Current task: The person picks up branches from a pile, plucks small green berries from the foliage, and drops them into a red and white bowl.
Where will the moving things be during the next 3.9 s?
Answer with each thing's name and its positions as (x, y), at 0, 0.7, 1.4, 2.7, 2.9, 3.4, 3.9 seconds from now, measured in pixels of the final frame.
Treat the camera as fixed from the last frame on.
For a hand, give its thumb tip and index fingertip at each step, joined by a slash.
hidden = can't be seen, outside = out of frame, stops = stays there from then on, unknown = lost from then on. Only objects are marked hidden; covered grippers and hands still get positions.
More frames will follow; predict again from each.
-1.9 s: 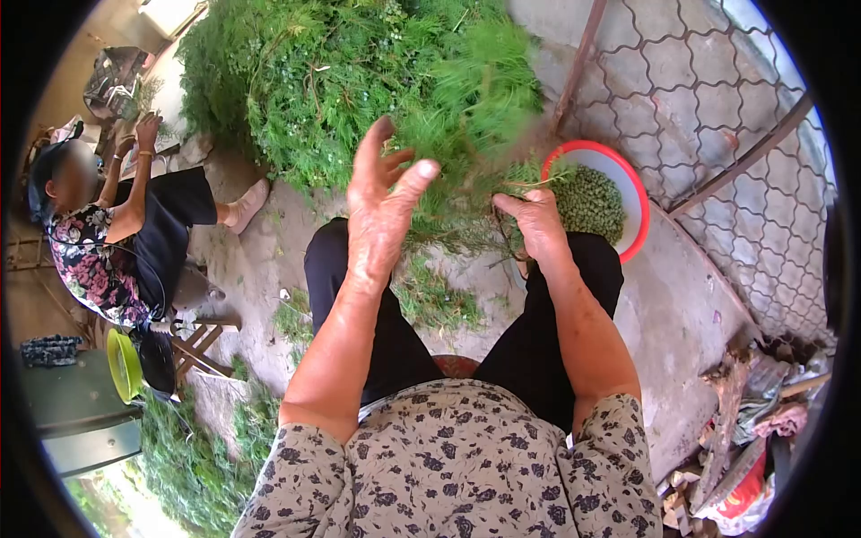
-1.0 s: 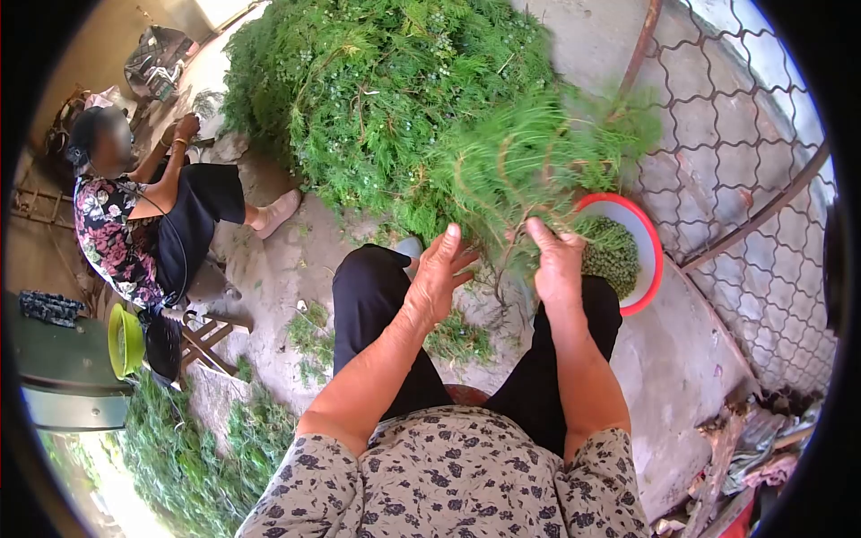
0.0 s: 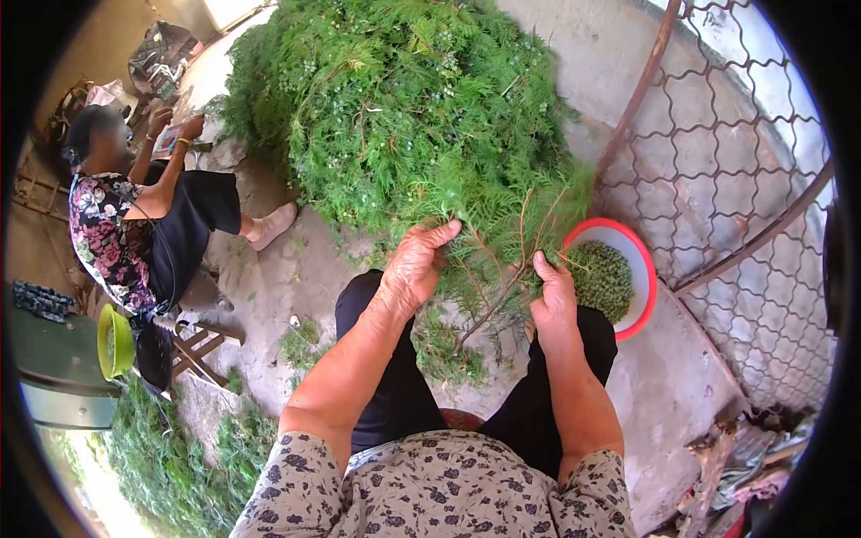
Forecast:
green cypress branch: (504, 229) (483, 175) (496, 185) stops
left hand: (457, 225)/(456, 220) (493, 175)/(480, 159) (507, 178)/(497, 166) (517, 184)/(512, 167) stops
right hand: (539, 250)/(537, 248) (563, 186)/(571, 177) (519, 182)/(522, 176) (537, 166)/(532, 163) (541, 166)/(539, 161) (577, 150)/(576, 148) (514, 175)/(516, 174)

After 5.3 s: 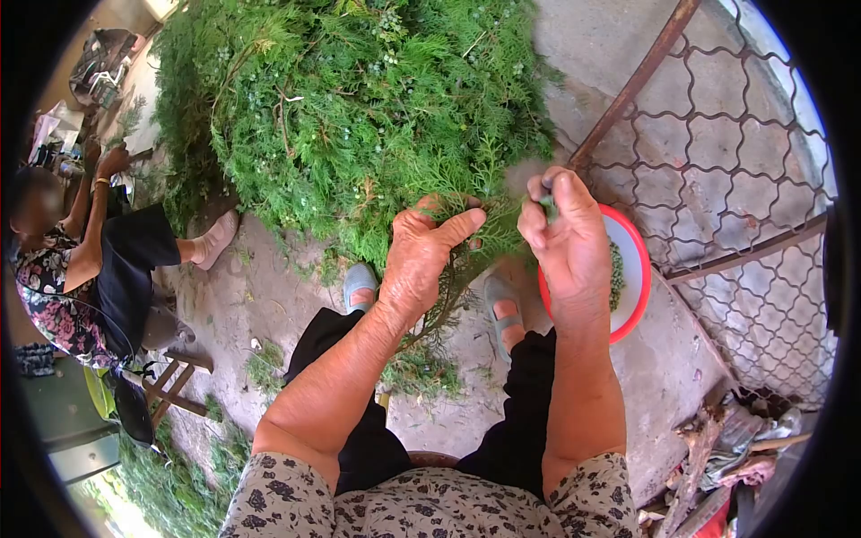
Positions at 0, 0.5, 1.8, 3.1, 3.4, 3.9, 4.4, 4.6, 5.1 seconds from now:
handful of small green berries: (546, 199) hidden hidden (549, 203) (514, 203) (511, 218) (566, 209) (613, 234) hidden
left hand: (481, 216)/(479, 205) (463, 203)/(460, 194) (473, 227)/(475, 219) (498, 249)/(487, 245) (495, 221)/(492, 224) (493, 222)/(493, 218) (455, 188)/(447, 191) (432, 178)/(430, 184) (441, 177)/(441, 183)
right hand: (565, 178)/(551, 172) (540, 192)/(528, 187) (518, 210)/(511, 192) (567, 183)/(542, 178) (522, 197)/(507, 186) (522, 198)/(502, 197) (567, 198)/(561, 184) (611, 227)/(616, 215) (636, 206)/(630, 196)

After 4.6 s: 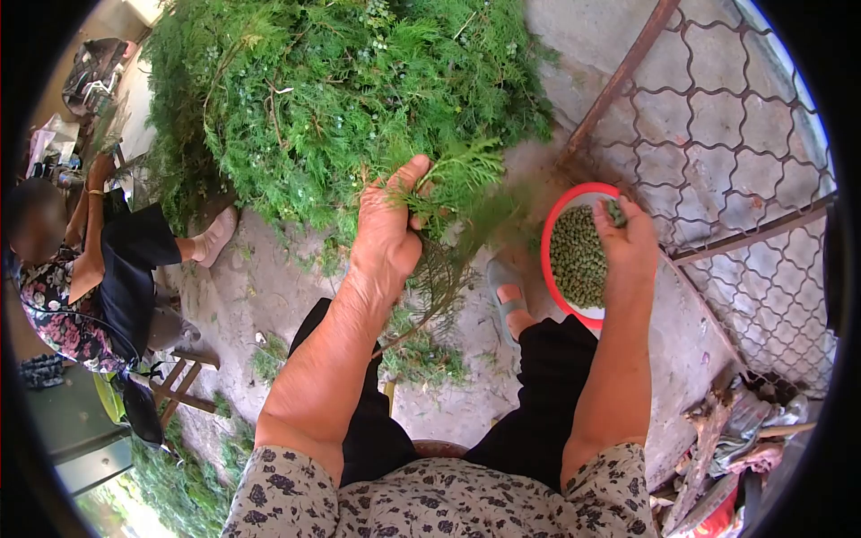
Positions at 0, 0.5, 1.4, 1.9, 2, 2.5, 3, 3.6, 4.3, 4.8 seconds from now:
green cypress branch: (455, 222) (463, 215) (467, 218) (469, 223) (467, 223) (478, 222) (484, 231) (460, 234) (465, 233) (474, 240)
left hand: (420, 160)/(419, 166) (427, 157)/(428, 164) (425, 158)/(439, 168) (459, 179)/(456, 176) (456, 181)/(450, 172) (474, 195)/(463, 162) (497, 220)/(492, 215) (470, 196)/(469, 198) (484, 205)/(483, 206) (479, 209)/(478, 211)
right hand: (611, 205)/(617, 193) (637, 182)/(630, 172) (508, 198)/(503, 192) (501, 194)/(493, 192) (505, 195)/(497, 195) (516, 188)/(509, 190) (517, 189)/(507, 187) (485, 216)/(481, 222) (490, 197)/(491, 207) (504, 204)/(497, 213)

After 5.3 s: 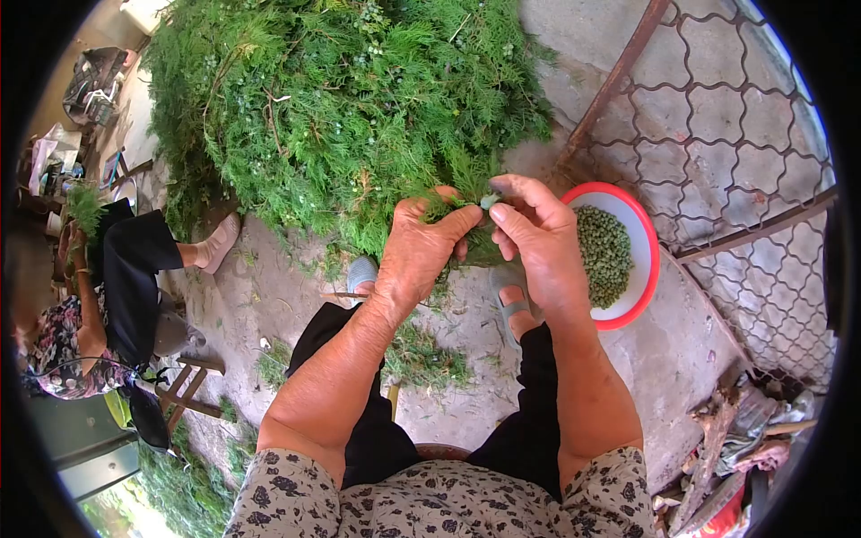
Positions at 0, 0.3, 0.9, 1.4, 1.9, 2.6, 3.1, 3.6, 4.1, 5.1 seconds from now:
green cypress branch: (464, 235) (466, 240) (455, 224) (467, 237) (444, 222) (436, 220) (495, 209) (526, 205) (493, 398) (437, 483)
handful of small green berries: (490, 204) (487, 207) (488, 205) (588, 223) (642, 237) hidden hidden hidden hidden hidden
left hand: (476, 211)/(463, 205) (474, 212)/(472, 217) (467, 204)/(464, 199) (483, 216)/(484, 216) (411, 172)/(417, 173) (378, 156)/(385, 160) (529, 365)/(562, 340) (472, 422)/(498, 411) (330, 459)/(346, 438) (278, 462)/(273, 447)
right hand: (500, 206)/(496, 191) (487, 218)/(484, 198) (500, 198)/(495, 191) (490, 206)/(492, 201) (651, 203)/(659, 194) (475, 245)/(471, 244) (486, 244)/(478, 233) (537, 281)/(502, 272) (478, 436)/(445, 448) (471, 518)/(442, 522)

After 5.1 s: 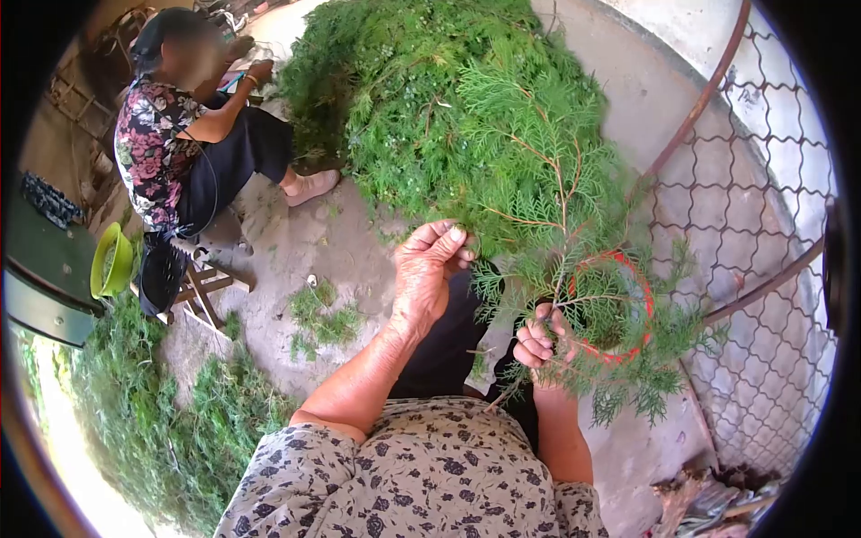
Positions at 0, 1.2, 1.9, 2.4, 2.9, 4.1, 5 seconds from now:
green cypress branch: (565, 249) (599, 286) (595, 260) (457, 229) (218, 341) hidden hidden
left hand: (458, 232)/(457, 225) (695, 206)/(668, 196) (535, 333)/(529, 347) (452, 294)/(455, 307) (250, 366)/(251, 367) (369, 374)/(372, 368) (365, 373)/(368, 368)
right hand: (562, 320)/(546, 316) (563, 305)/(551, 303) (573, 290)/(559, 286) (552, 261)/(541, 256) (542, 257)/(534, 250) (548, 448)/(543, 447) (540, 472)/(535, 470)

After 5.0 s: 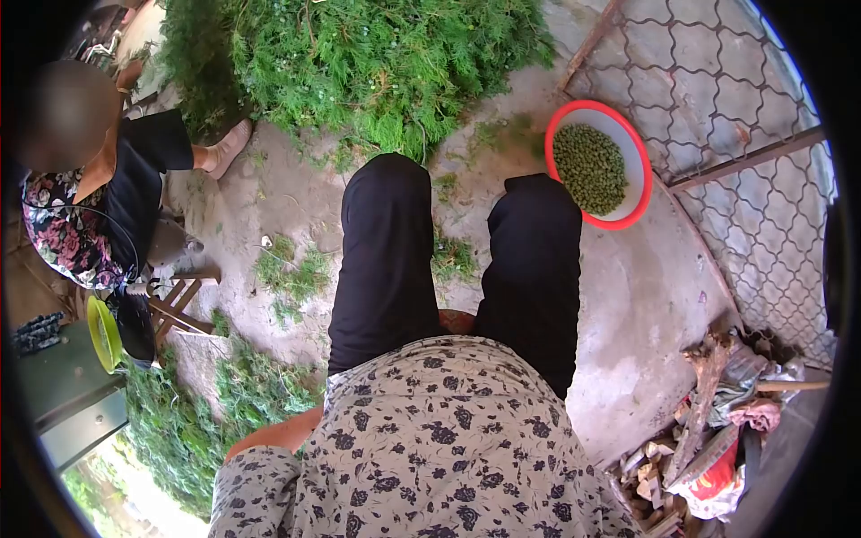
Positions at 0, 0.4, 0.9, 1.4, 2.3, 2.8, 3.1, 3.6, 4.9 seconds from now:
left hand: (342, 327)/(345, 319) (330, 326)/(332, 318) (316, 323)/(317, 315) (301, 324)/(302, 317) (235, 281)/(229, 265) (384, 121)/(387, 112) (412, 72)/(412, 70) (374, 40)/(380, 43) (393, 36)/(398, 41)
right hand: (564, 371)/(558, 368) (562, 361)/(556, 358) (563, 346)/(557, 345) (561, 337)/(555, 336) unknown

